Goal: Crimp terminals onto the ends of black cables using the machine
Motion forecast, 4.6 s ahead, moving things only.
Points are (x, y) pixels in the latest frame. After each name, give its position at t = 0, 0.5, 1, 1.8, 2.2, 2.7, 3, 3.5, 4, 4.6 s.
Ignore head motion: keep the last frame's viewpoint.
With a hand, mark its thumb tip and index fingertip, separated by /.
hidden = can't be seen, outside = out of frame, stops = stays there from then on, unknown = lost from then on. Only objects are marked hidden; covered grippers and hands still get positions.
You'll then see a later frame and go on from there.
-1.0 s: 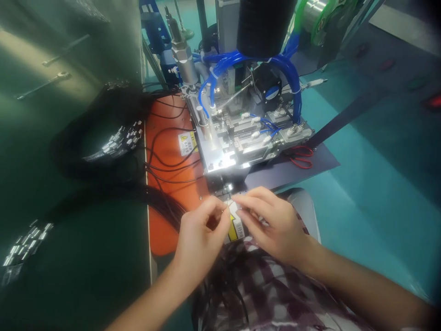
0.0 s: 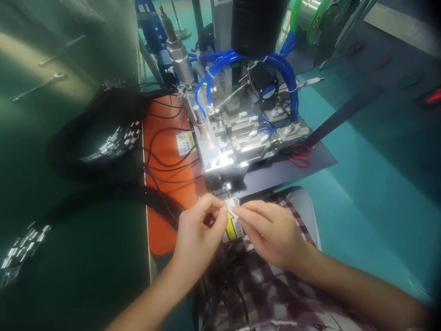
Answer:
black cable with thin exposed wire ends: (227, 207) (229, 206) (230, 205) (227, 205) (224, 206) (220, 197) (220, 199) (222, 201) stops
left hand: (226, 211)/(225, 218) (229, 212)/(227, 218) (234, 209)/(231, 207) (230, 206)/(229, 204) (226, 206)/(224, 213) (220, 196)/(218, 205) (220, 199)/(220, 206) (223, 202)/(222, 205) stops
right hand: (246, 220)/(232, 210) (234, 206)/(236, 207) (234, 206)/(238, 213) (228, 207)/(236, 217) (224, 210)/(235, 221) (230, 199)/(228, 201) (225, 198)/(225, 200) (224, 198)/(228, 203) (229, 198)/(230, 201) (245, 209)/(226, 203)

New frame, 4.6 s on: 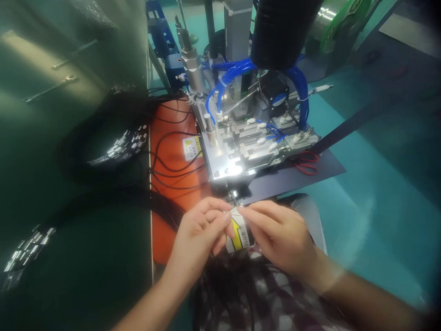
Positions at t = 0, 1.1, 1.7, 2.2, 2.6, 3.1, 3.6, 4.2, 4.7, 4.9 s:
left hand: (230, 212)/(230, 212) (236, 215)/(233, 213) (237, 218)/(233, 213) (235, 216)/(232, 212) (237, 217)/(232, 213) (237, 217)/(232, 213) (239, 217)/(232, 215) (235, 214)/(232, 209) stops
right hand: (255, 221)/(235, 214) (237, 217)/(241, 219) (239, 220)/(241, 224) (239, 219)/(241, 225) (239, 223)/(242, 222) (240, 220)/(243, 227) (239, 223)/(245, 225) (242, 215)/(244, 220) (246, 217)/(244, 217) (253, 225)/(244, 221)

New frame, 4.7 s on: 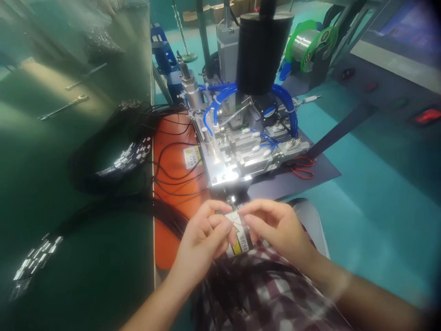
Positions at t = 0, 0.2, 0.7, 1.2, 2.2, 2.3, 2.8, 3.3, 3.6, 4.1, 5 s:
black cable with thin exposed wire ends: (232, 221) (231, 219) (232, 219) (233, 221) (239, 227) (237, 232) (225, 215) (224, 213) (227, 213) stops
left hand: (232, 218)/(228, 214) (230, 218)/(228, 213) (232, 217)/(235, 211) (235, 221)/(236, 214) (245, 233)/(240, 230) (245, 235)/(242, 239) (227, 213)/(224, 220) (225, 212)/(221, 216) (228, 216)/(226, 212) (228, 214)/(225, 214) (228, 216)/(226, 218)
right hand: (242, 219)/(239, 219) (248, 226)/(239, 223) (246, 219)/(244, 218) (240, 220)/(243, 227) (246, 227)/(247, 235) (243, 228)/(244, 235) (229, 215)/(231, 219) (223, 213)/(232, 220) (228, 212)/(234, 218) (228, 212)/(232, 214) (228, 218)/(234, 222)

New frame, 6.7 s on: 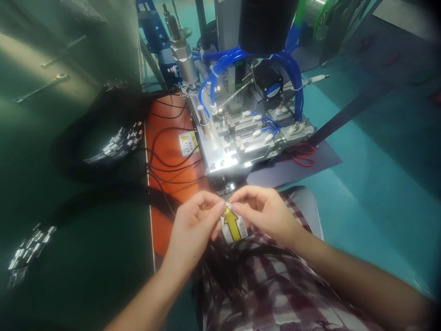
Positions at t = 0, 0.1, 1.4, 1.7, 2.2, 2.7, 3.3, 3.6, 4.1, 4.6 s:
black cable with thin exposed wire ends: (226, 203) (225, 202) (231, 205) (230, 205) (230, 200) (235, 196) (224, 188) stops
left hand: (226, 202)/(221, 211) (226, 202)/(221, 212) (231, 208)/(227, 209) (231, 206)/(227, 211) (233, 204)/(227, 210) (236, 200)/(233, 198) (216, 194)/(222, 192) (216, 195)/(224, 192) (214, 196)/(225, 191) (213, 194)/(225, 190)
right hand: (230, 206)/(230, 209) (236, 205)/(232, 201) (233, 206)/(237, 213) (234, 207)/(237, 215) (234, 199)/(233, 202) (240, 192)/(241, 194) (240, 179)/(238, 185) (236, 182)/(238, 187) (237, 185)/(240, 182) (239, 183)/(250, 179)

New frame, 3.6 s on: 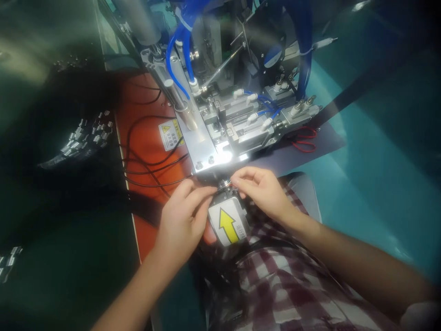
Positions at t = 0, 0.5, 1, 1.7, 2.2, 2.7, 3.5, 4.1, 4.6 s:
right hand: (230, 181)/(233, 186) (231, 183)/(234, 179) (233, 181)/(246, 175) (234, 181)/(236, 181) (234, 182)/(234, 186) stops

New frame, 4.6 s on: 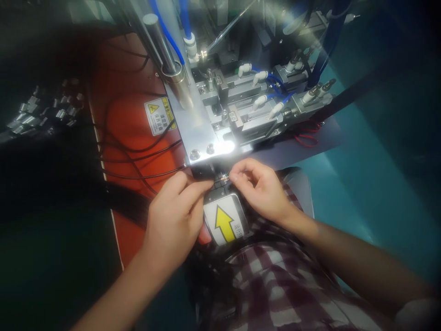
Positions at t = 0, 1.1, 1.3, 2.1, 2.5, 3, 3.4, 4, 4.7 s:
right hand: (233, 176)/(233, 181) (233, 176)/(233, 182) (233, 176)/(233, 182) (233, 176)/(230, 173) (233, 174)/(231, 178) stops

